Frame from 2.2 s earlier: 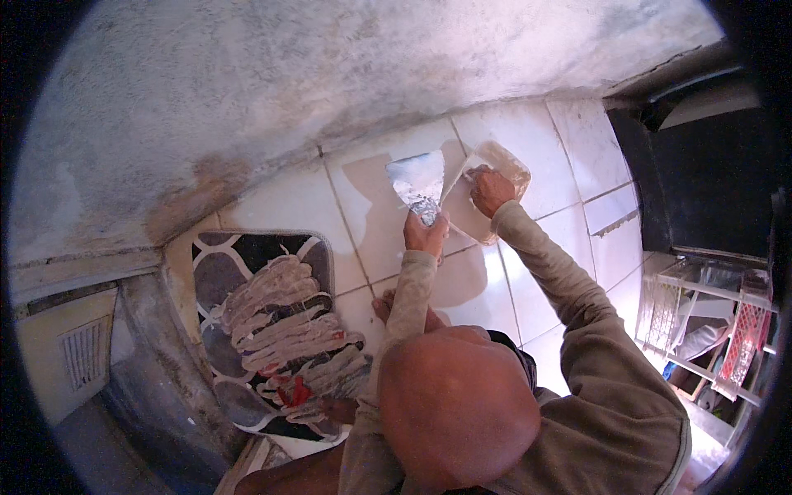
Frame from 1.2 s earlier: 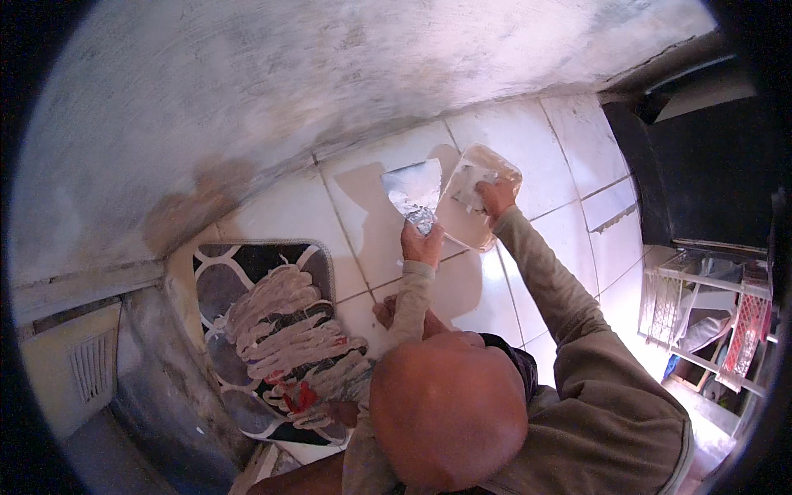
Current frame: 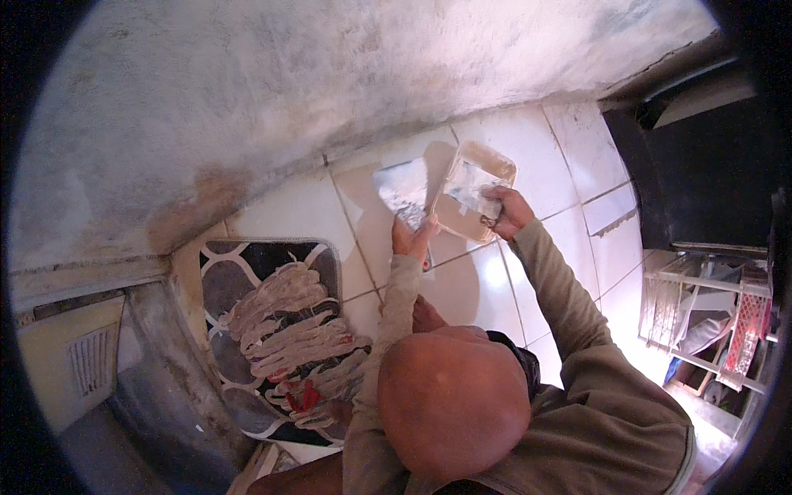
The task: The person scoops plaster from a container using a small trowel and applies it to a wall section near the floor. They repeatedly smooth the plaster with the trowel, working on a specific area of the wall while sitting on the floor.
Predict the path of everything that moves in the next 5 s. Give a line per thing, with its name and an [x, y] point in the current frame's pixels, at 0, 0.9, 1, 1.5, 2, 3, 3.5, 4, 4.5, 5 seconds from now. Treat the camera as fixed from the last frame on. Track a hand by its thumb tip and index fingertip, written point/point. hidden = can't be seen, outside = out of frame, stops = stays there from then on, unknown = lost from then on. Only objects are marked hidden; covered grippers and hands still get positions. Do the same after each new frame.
wide triangular putty knife: [406, 196] [285, 254] [279, 254] [168, 337] outside outside outside outside outside outside
flat rectangular metal scraper: [475, 189] [363, 173] [348, 210] [248, 231] [210, 273] [203, 233] [244, 210] [242, 232] [189, 251] [229, 214]
rectangular plastic plaster container: [473, 192] [458, 198] stops
left hand: [433, 215]/[413, 202] [290, 289]/[295, 270] [288, 289]/[281, 268] [193, 369]/[186, 362] outside outside outside outside outside outside
right hand: [487, 191]/[478, 187] [382, 185]/[371, 184] [371, 201]/[360, 202] [258, 234]/[248, 229] [209, 280]/[207, 275] [208, 229]/[200, 228] [246, 200]/[234, 200] [253, 234]/[244, 233] [192, 246]/[184, 247] [232, 211]/[224, 208]

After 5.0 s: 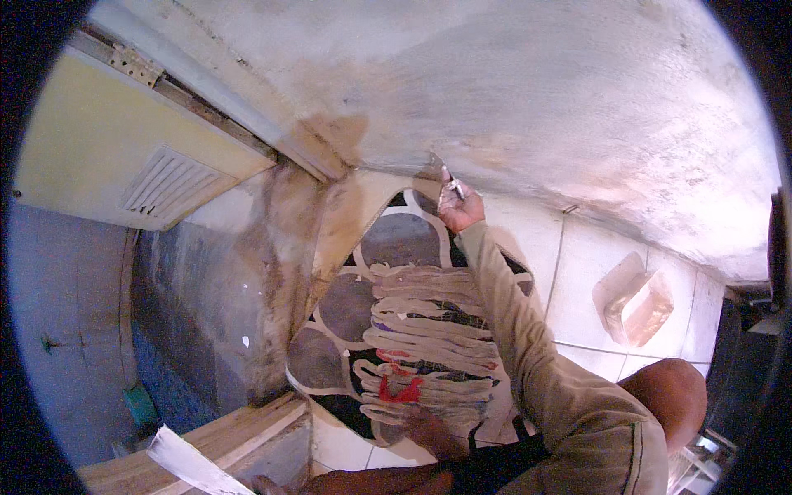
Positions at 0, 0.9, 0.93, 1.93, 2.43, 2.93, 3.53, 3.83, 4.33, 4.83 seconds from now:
wide triangular putty knife: [200, 469] [212, 487] [213, 485] [223, 491] [220, 466] [224, 485] [211, 466] [212, 466] [215, 482] [215, 490]
flat rectangular metal scraper: [450, 181] [409, 192] [406, 190] [483, 189] [560, 222] [474, 193] [415, 204] [391, 182] [434, 175] [527, 183]
left hand: outside/[258, 490] outside outside outside outside outside outside/[272, 494] outside/[267, 486] outside outside
right hand: [456, 181]/[448, 172] [418, 190]/[407, 185] [416, 189]/[406, 183] [492, 190]/[480, 180] [560, 230]/[552, 219] [480, 193]/[468, 183] [428, 207]/[415, 201] [398, 179]/[386, 173] [440, 177]/[429, 168] [517, 197]/[505, 182]

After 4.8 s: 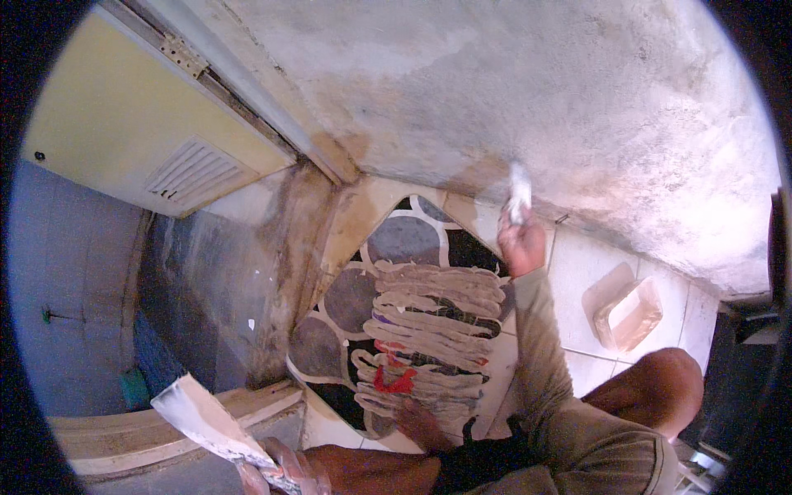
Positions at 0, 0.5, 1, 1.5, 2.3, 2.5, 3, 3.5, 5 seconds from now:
wide triangular putty knife: [210, 424] [218, 434] [214, 438] [209, 442] [214, 447] [231, 426] [383, 374] [414, 370] [349, 320]
flat rectangular metal scraper: [520, 192] [446, 182] [484, 172] [443, 211] [502, 166] [549, 167] [460, 365] [552, 292] [458, 191]
left hand: [236, 470]/[269, 459] [248, 482]/[272, 464] unknown
right hand: [511, 204]/[500, 190] [446, 184]/[438, 178] [488, 169]/[475, 159] [450, 212]/[444, 206] [506, 165]/[497, 156] [558, 177]/[546, 160] [521, 373]/[486, 369] [577, 271]/[538, 246] [482, 183]/[471, 180]

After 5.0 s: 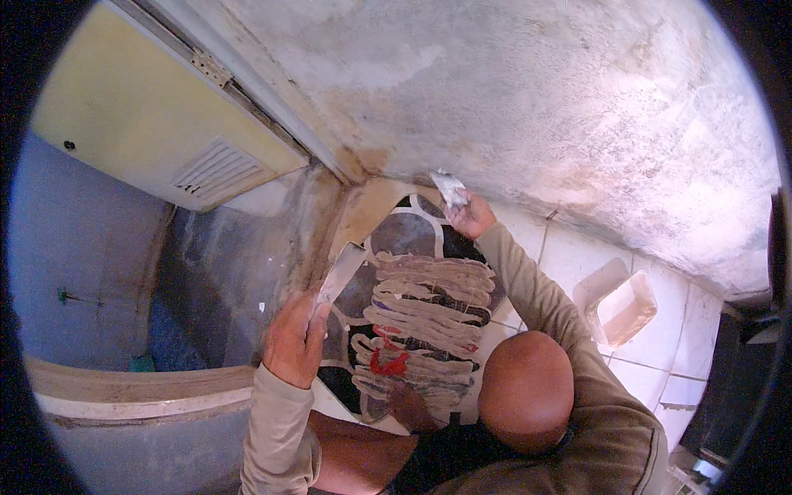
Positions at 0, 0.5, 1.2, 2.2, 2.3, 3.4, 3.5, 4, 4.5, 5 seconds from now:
wide triangular putty knife: [335, 280] [303, 274] [307, 285] [347, 274] [369, 268] [581, 260] [577, 260] [574, 283] [574, 286] [546, 279]
flat rectangular metal scraper: [449, 189] [473, 200] [478, 198] [627, 253] [646, 271] [614, 295] [603, 283] [601, 302] [600, 291] [565, 300]
rectangular plastic plaster container: [622, 309] [622, 309] [622, 309] [622, 309] [622, 309] [609, 288] [603, 285] [599, 298] [594, 300] [590, 283]
left hand: [329, 306]/[325, 283] [291, 308]/[293, 300] [291, 321]/[294, 311] [335, 302]/[344, 304] [357, 285]/[367, 290] [570, 281]/[565, 263] [565, 279]/[560, 263] [564, 298]/[559, 283] [565, 300]/[560, 285] [550, 297]/[537, 276]
right hand: [471, 182]/[461, 180] [479, 200]/[471, 196] [486, 196]/[473, 188] [635, 264]/[628, 252] [657, 285]/[653, 274] [619, 310]/[620, 299] [606, 301]/[607, 284] [586, 315]/[586, 305] [589, 310]/[591, 298] [565, 310]/[567, 307]

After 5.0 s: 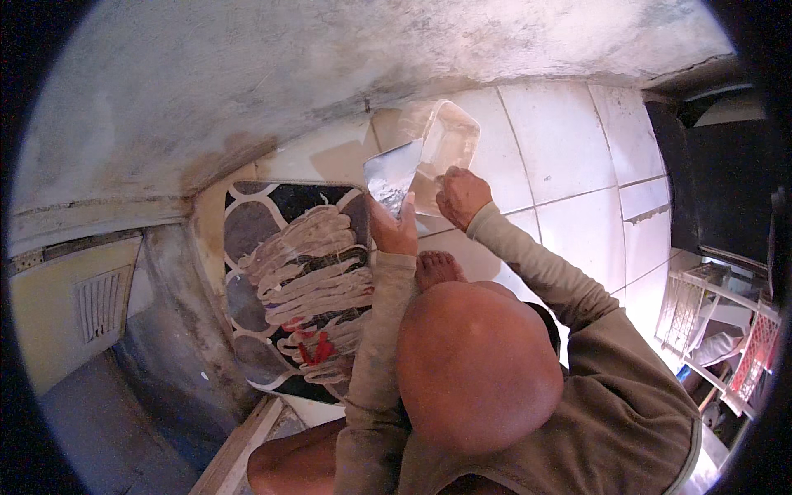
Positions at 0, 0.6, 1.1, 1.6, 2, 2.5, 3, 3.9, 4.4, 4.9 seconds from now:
wide triangular putty knife: [392, 178] [373, 202] [360, 192] [377, 157] [395, 167] [401, 179] [459, 178] [248, 348] [232, 356] [262, 407]
flat rectangular metal scraper: [438, 181] [411, 198] [462, 155] [430, 164] [480, 102] [474, 162] [524, 135] [332, 132] [340, 144] [328, 124]
rectangular plastic plaster container: [442, 155] [423, 163] [434, 183] [421, 182] [421, 182] [421, 182] [507, 165] [525, 161] stops
left hand: [410, 194]/[382, 181] [397, 219]/[361, 208] [377, 212]/[369, 210] [383, 197]/[391, 183] [379, 199]/[378, 181] [376, 208]/[383, 179] [446, 196]/[445, 187] [244, 376]/[238, 358] [229, 385]/[223, 370] [249, 435]/[245, 415]
right hand: [444, 192]/[446, 187] [412, 201]/[415, 204] [475, 170]/[463, 160] [473, 152]/[435, 150] [496, 121]/[483, 101] [490, 166]/[467, 139] [532, 146]/[522, 119] [343, 124]/[334, 124] [350, 136]/[345, 134] [337, 124]/[328, 122]

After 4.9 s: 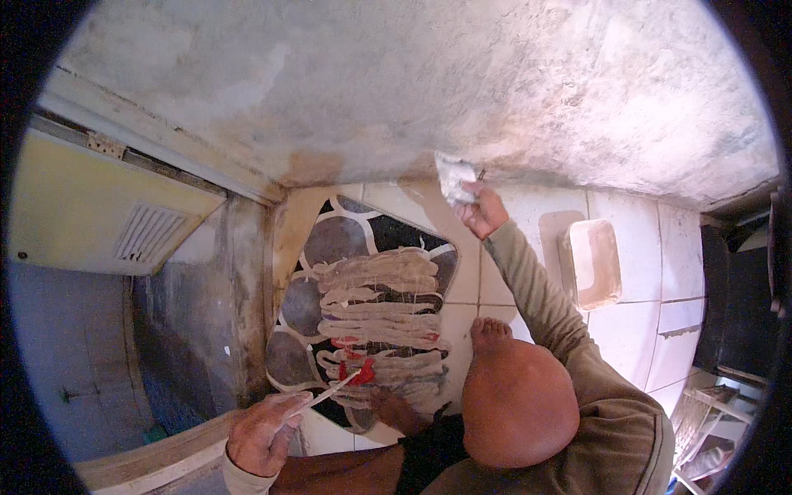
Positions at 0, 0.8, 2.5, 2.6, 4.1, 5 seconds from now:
wide triangular putty knife: [325, 395] [313, 365] [297, 364] [299, 360] [309, 362] [312, 361]
flat rectangular metal scraper: [455, 178] [437, 142] [540, 182] [539, 192] [557, 174] [541, 182]
left hand: [298, 414]/[304, 395] [295, 385]/[298, 369] [284, 384]/[282, 370] [283, 384]/[281, 369] [290, 385]/[288, 371] [291, 379]/[294, 369]
right hand: [463, 182]/[456, 176] [456, 142]/[446, 140] [550, 181]/[544, 179] [548, 188]/[542, 187] [569, 175]/[562, 171] [551, 176]/[547, 173]

